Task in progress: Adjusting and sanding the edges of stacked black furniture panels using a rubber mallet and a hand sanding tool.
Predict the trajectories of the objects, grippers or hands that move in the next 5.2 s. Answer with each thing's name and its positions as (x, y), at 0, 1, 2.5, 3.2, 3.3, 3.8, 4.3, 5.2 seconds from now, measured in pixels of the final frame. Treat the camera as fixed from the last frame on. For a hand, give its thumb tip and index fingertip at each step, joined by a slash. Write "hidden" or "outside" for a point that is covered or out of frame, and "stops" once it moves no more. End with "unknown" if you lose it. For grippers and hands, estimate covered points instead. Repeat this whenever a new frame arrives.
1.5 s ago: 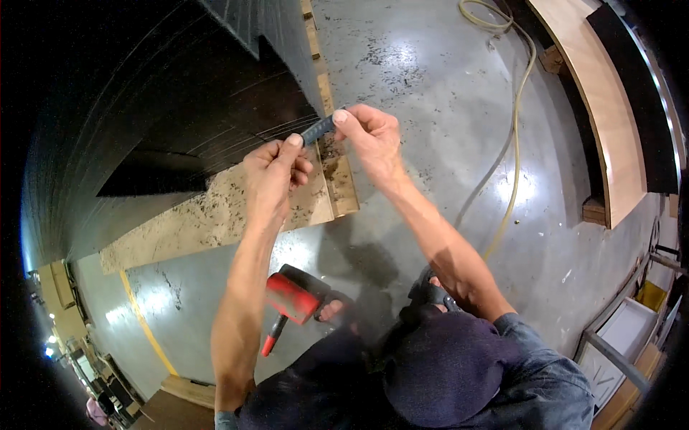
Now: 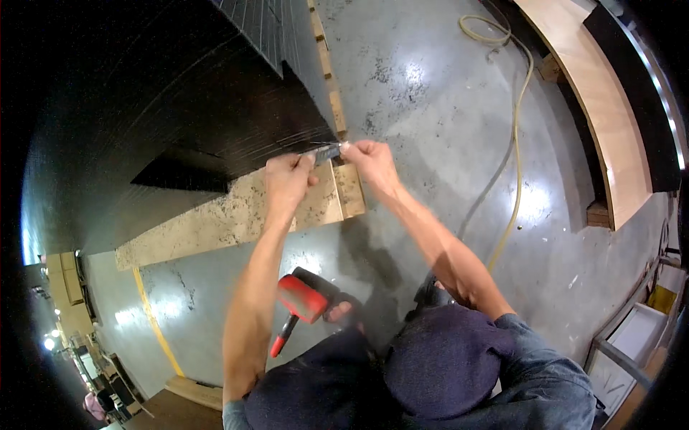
left hand: (308, 156)/(308, 169) (312, 172)/(315, 184) (316, 153)/(319, 164) stops
right hand: (348, 146)/(348, 156) (371, 139)/(370, 145) (353, 142)/(350, 155) (353, 135)/(349, 148) (356, 138)/(351, 154) stops

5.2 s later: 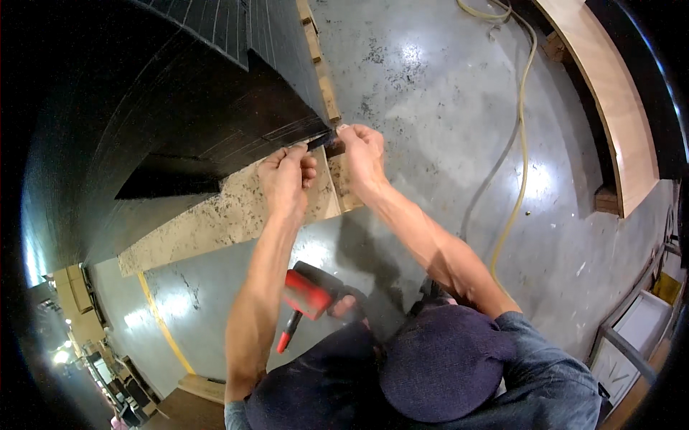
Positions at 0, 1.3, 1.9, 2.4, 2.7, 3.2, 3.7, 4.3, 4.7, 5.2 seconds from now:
thin dark metal scraper blade: (319, 141) (295, 227) (304, 223) (311, 222) (314, 222) (311, 216) (310, 220) (313, 221) (304, 211) (307, 143)
left hand: (303, 144)/(306, 154) (280, 243)/(288, 257) (288, 238)/(294, 249) (292, 237)/(300, 248) (298, 238)/(303, 247) (295, 233)/(301, 240) (296, 236)/(301, 245) (296, 236)/(303, 246) (286, 227)/(293, 236) (286, 150)/(288, 165)
right hand: (344, 127)/(341, 145) (333, 85)/(340, 36) (312, 126)/(322, 86) (248, 81)/(260, 19) (262, 65)/(261, 29) (286, 132)/(301, 69) (321, 133)/(319, 96) (321, 130)/(318, 89) (320, 121)/(321, 102) (334, 121)/(331, 139)

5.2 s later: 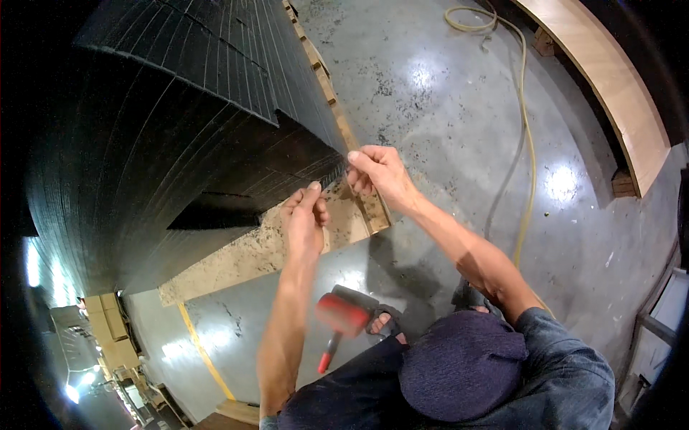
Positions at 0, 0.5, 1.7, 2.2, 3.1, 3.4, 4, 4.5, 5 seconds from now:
thin dark metal scraper blade: (333, 175) (332, 161) (334, 166) (321, 242) (325, 237) (324, 240) (321, 235) (320, 243) (349, 199)
left hand: (316, 183)/(319, 195) (309, 170)/(314, 179) (317, 173)/(321, 190) (315, 259)/(324, 268) (321, 253)/(329, 258) (322, 257)/(331, 263) (316, 252)/(327, 261) (317, 260)/(325, 269) (339, 213)/(345, 222)
right hand: (353, 154)/(353, 170) (353, 138)/(352, 156) (348, 143)/(354, 160) (310, 154)/(328, 96) (346, 158)/(341, 122) (297, 137)/(298, 75) (338, 178)/(346, 141) (361, 182)/(359, 152) (362, 177)/(361, 187)

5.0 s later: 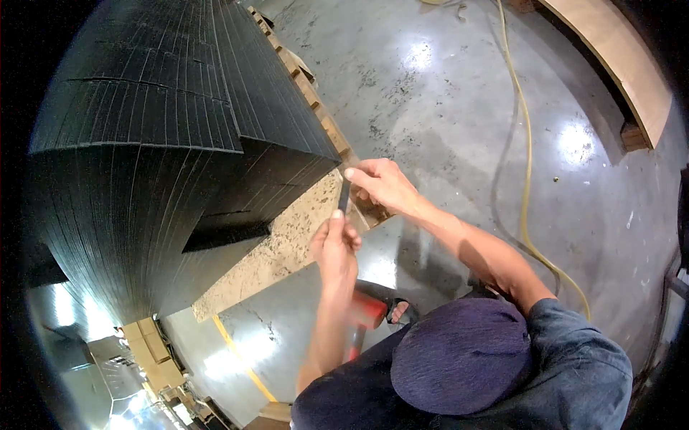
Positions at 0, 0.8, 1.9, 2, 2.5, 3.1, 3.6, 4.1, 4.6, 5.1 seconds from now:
thin dark metal scraper blade: (343, 197) (347, 176) (346, 178) (344, 177) (332, 210) (316, 224) (309, 232) (301, 234) (297, 225) (297, 225)
red rubber mallet: (365, 313) (365, 313) (365, 313) (365, 313) (365, 313) (365, 313) (365, 313) (365, 313) (366, 304) (330, 297)
left hand: (336, 212)/(344, 220) (346, 191)/(356, 198) (345, 192)/(354, 198) (344, 192)/(354, 197) (335, 230)/(345, 236) (318, 241)/(331, 246) (314, 248)/(324, 253) (295, 249)/(289, 247) (373, 313)/(370, 314) (343, 296)/(340, 296)
right hand: (351, 174)/(354, 183) (347, 152)/(353, 171) (345, 152)/(355, 170) (345, 151)/(355, 169) (354, 151)/(353, 148) (358, 184)/(354, 161) (321, 182)/(316, 143) (245, 104)/(244, 40) (172, 137)/(169, 62) unknown

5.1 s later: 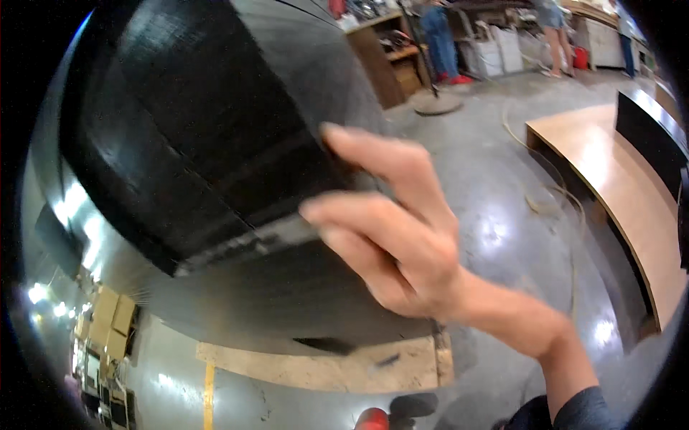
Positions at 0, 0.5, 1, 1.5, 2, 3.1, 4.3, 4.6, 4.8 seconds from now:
red rubber mallet: (372, 420) (329, 396) (238, 379) (198, 330) (223, 337) (68, 308) hidden hidden (149, 189)
left hand: (379, 423)/(374, 422) (332, 423)/(329, 422) (259, 410)/(258, 414) (254, 318)/(266, 358) (267, 321)/(280, 329) (130, 339)/(158, 356) (125, 189)/(158, 180) (136, 216)/(174, 200) (239, 242)/(254, 250)
right hand: (333, 228)/(324, 192) (337, 245)/(344, 220) (336, 259)/(341, 230) (345, 248)/(348, 225) (366, 244)/(363, 226) (343, 254)/(346, 225) (344, 257)/(335, 219) (354, 254)/(347, 217) (348, 244)/(343, 208)

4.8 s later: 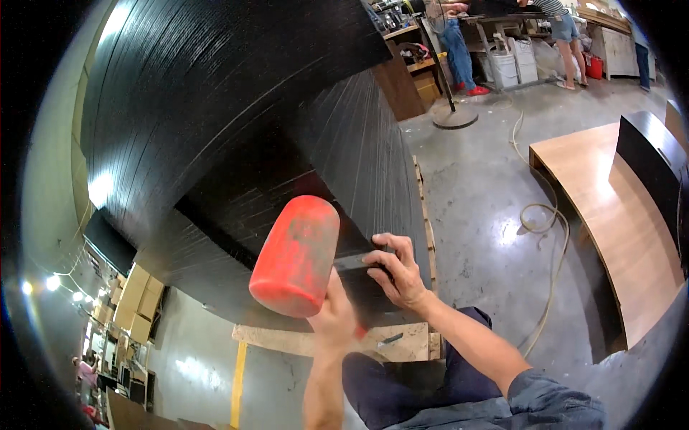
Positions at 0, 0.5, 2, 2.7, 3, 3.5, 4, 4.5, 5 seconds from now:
red rubber mallet: (297, 259) (301, 300) (434, 223) (413, 204) (428, 199) (382, 168) (416, 172) (436, 223) (429, 212)
left hand: (328, 273)/(331, 274) (334, 297)/(343, 304) (431, 340)/(420, 307) (436, 329)/(426, 295) (436, 330)/(422, 293) (424, 316)/(412, 274) (416, 319)/(408, 280) (428, 338)/(420, 303) (435, 334)/(421, 300)
right hand: (371, 271)/(370, 257) (373, 276)/(378, 256) (428, 250)/(418, 257) (417, 231)/(408, 240) (422, 231)/(411, 240) (385, 202)/(377, 214) (413, 207)/(397, 218) (430, 246)/(418, 253) (425, 239)/(415, 249)

